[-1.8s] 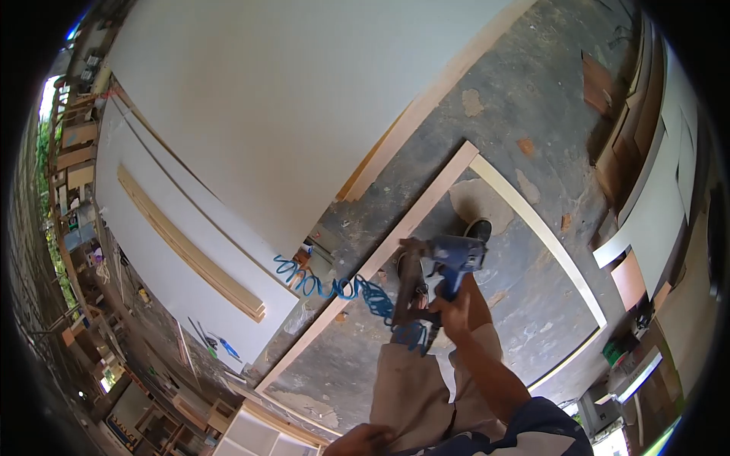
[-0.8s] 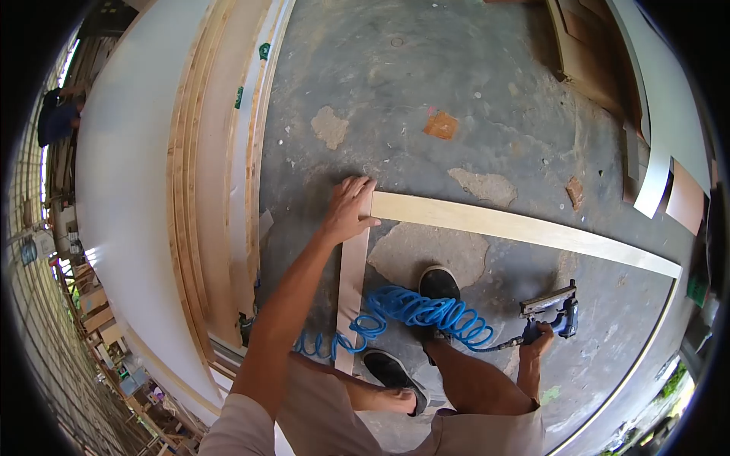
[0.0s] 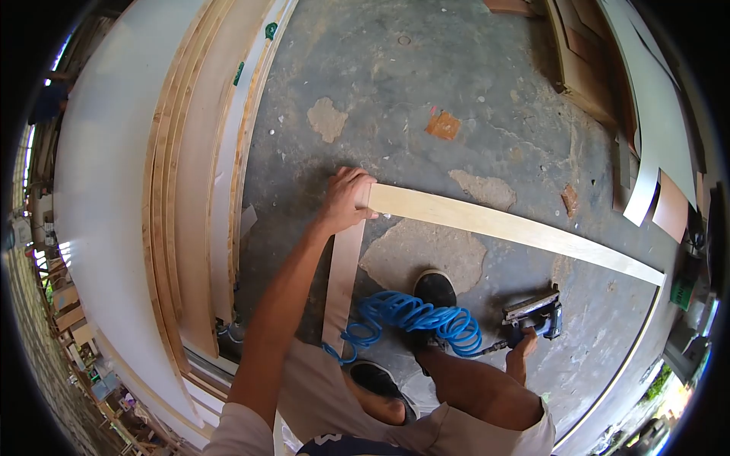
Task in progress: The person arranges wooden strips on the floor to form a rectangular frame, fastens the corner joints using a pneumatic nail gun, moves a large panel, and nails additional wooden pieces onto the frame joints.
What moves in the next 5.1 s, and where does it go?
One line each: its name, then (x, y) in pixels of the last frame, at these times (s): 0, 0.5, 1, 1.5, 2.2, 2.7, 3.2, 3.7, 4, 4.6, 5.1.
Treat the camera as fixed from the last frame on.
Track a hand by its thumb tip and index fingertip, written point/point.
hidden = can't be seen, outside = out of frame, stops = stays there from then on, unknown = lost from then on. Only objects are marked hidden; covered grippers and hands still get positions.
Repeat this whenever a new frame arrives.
pale yellow wooden strip: (538, 235) (538, 235) (532, 234) (529, 234) stops
left hand: (374, 216)/(374, 183) (372, 214)/(373, 183) (372, 214)/(373, 184) (369, 214)/(371, 183) (366, 202)/(370, 184) stops
right hand: (526, 329)/(522, 326) (547, 270)/(568, 239) (541, 253)/(555, 228) (540, 254)/(550, 225) (542, 255)/(546, 226) (518, 250)/(523, 220) (392, 217)/(389, 188) (391, 217)/(387, 188) (390, 215)/(387, 187) (389, 213)/(386, 187) (383, 213)/(384, 188)

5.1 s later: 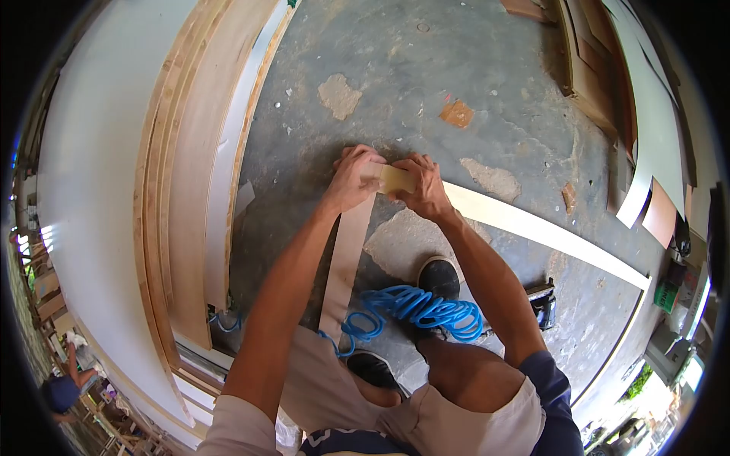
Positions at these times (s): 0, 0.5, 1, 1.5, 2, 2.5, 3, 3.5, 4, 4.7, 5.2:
blue pneumatic nail gun: (543, 308) (543, 308) (543, 308) (543, 308) (549, 315) (514, 269) (366, 206) (292, 216) (308, 211) (303, 211) (325, 231)
blue coiled air hose: (411, 308) (411, 308) (411, 308) (411, 308) (415, 296) (391, 297) (371, 296) (362, 301) stops
pinkish wooden strip: (333, 310) (334, 308) (334, 309) (340, 303) (341, 308) (333, 304) (341, 285) (360, 241) (362, 236) (360, 240) (346, 280)
right hand: (394, 196)/(396, 171) (394, 195)/(394, 170) (393, 196)/(393, 169) (522, 323)/(530, 329) (528, 317)/(526, 308) (496, 278)/(500, 249) (383, 236)/(389, 217) (363, 230)/(367, 226) (360, 226)/(370, 206) (358, 228)/(361, 226) (383, 245)/(387, 242)

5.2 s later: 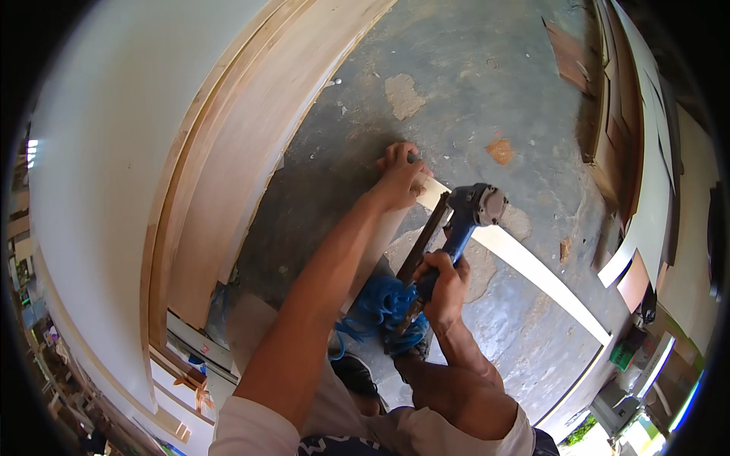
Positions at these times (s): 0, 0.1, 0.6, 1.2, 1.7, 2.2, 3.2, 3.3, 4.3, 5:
blue pneumatic nail gun: (460, 228) (460, 237) (449, 238) (422, 234) (411, 220) (411, 220) (439, 235) (470, 253) (477, 179) (460, 179)
blue coiled air hose: (379, 308) (380, 310) (380, 312) (374, 329) (377, 308) (373, 305) (373, 326) (381, 329) (429, 228) (424, 233)
pinkish wooden strip: (359, 279) (358, 282) (348, 291) (341, 296) (340, 321) (339, 327) (339, 306) (340, 306) (325, 315) (319, 324)
left hand: (416, 192)/(427, 177) (418, 193)/(428, 177) (418, 194)/(429, 177) (420, 188)/(424, 174) (427, 191)/(427, 177) (426, 191)/(426, 177) (427, 189)/(426, 179) (424, 190)/(425, 175) (419, 199)/(394, 170) (418, 201)/(392, 168)
right hand: (432, 253)/(433, 251) (433, 263)/(435, 260) (420, 266)/(422, 262) (394, 263)/(401, 245) (383, 256)/(415, 230) (381, 257)/(412, 232) (406, 258)/(406, 246) (442, 272)/(434, 272) (494, 182)/(470, 164) (477, 169)/(451, 162)

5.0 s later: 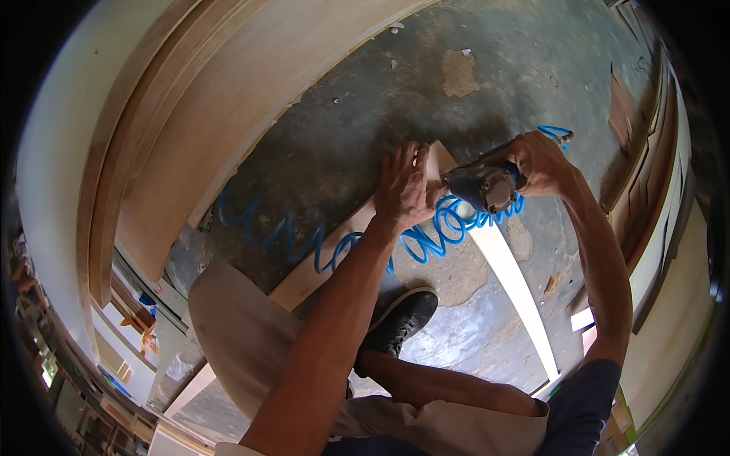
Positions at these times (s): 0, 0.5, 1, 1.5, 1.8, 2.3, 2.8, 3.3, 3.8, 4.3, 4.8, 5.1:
blue pneumatic nail gun: (490, 182) (502, 178) (495, 182) (503, 175) (500, 178) (497, 175) (565, 269) outside outside outside outside (528, 427)
blue coiled air hose: (439, 228) (441, 224) (441, 224) (444, 223) (444, 221) (448, 220) (529, 253) outside hidden outside outside (558, 449)
pinkish wooden strip: (291, 291) (289, 292) (289, 292) (289, 291) (291, 290) (290, 291) (350, 224) (312, 313) stops
left hand: (439, 189)/(426, 145) (440, 189)/(427, 147) (441, 188)/(426, 147) (440, 188)/(427, 148) (439, 188)/(427, 149) (441, 189)/(428, 150) (445, 193)/(433, 146) (266, 373)/(256, 341) outside/(325, 450) outside (518, 451)/(506, 444) (530, 409)/(521, 405)
right hand: (512, 180)/(490, 163) (521, 184)/(500, 158) (514, 186)/(494, 160) (520, 179)/(501, 152) (520, 181)/(501, 155) (518, 179)/(499, 153) (545, 307)/(562, 270) outside outside outside outside (532, 428)/(532, 424)

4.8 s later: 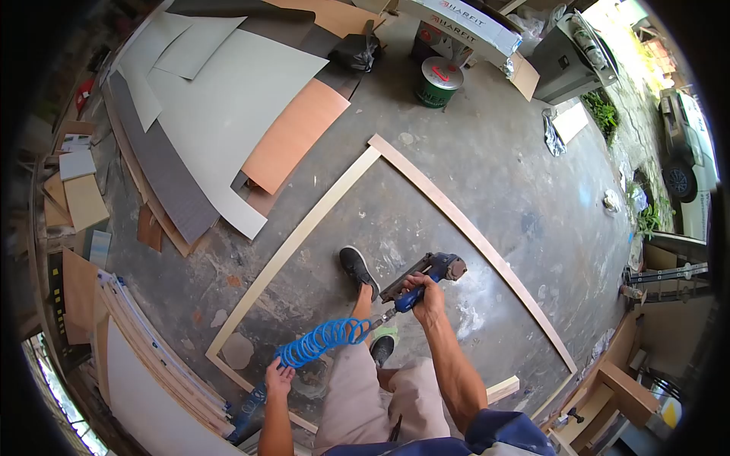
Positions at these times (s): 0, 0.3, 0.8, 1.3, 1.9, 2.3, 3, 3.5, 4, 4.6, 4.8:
blue pneumatic nail gun: (424, 279) (394, 226) (381, 189) stops
blue coiled air hose: (317, 341) (320, 264) (359, 166) (362, 176) (330, 178) stops
pale yellow wooden strip: (287, 249) (287, 249) (287, 249) (297, 246) (297, 245) (303, 245) (309, 240) stops
pinkish wooden strip: (488, 251) (488, 251) (488, 251) (488, 251) (488, 251) (447, 212) (441, 201) (428, 188) (404, 171) (402, 169) (407, 160)
left hand: (277, 356)/(280, 357) (283, 312)/(282, 319) (355, 168)/(345, 160) (375, 159)/(372, 136) (377, 159)/(369, 138) (376, 158)/(368, 140) (375, 150)/(369, 146) (376, 150)/(369, 148) (375, 150)/(369, 144) stops
right hand: (417, 275)/(415, 270) (387, 225)/(386, 223) (378, 191)/(374, 188) (377, 196)/(375, 195) (401, 198)/(398, 197) (434, 202)/(434, 182) (437, 203)/(435, 185) (414, 178)/(415, 156) (380, 146)/(381, 139) stops

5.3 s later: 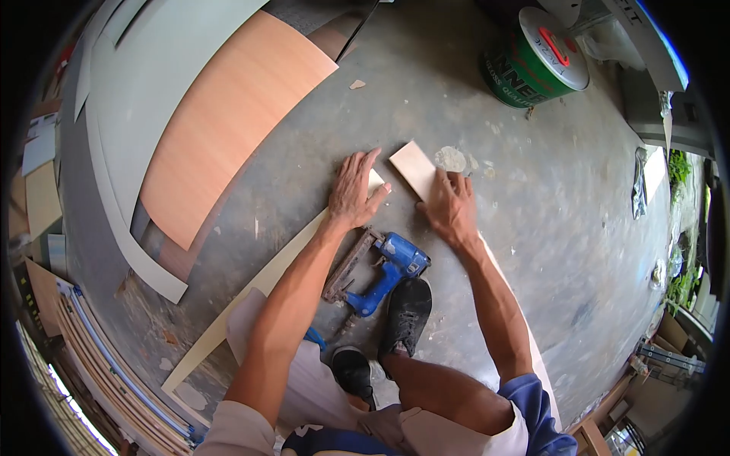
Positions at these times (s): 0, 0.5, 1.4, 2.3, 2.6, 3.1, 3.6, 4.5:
pinkish wooden strip: (508, 291) (533, 292) (480, 258) (490, 290) stops
left hand: (388, 183)/(379, 150) (378, 183)/(375, 157) (380, 182)/(372, 154) (395, 182)/(375, 164) (393, 181)/(377, 164) (386, 175)/(375, 166) (386, 177)/(373, 168) (386, 175)/(379, 162)
right hand: (425, 206)/(441, 168) (464, 201)/(482, 172) (412, 213)/(418, 182) (458, 276)/(475, 245) (456, 276)/(475, 245) (458, 268)/(474, 243) (397, 197)/(419, 176) (484, 324)/(514, 309)

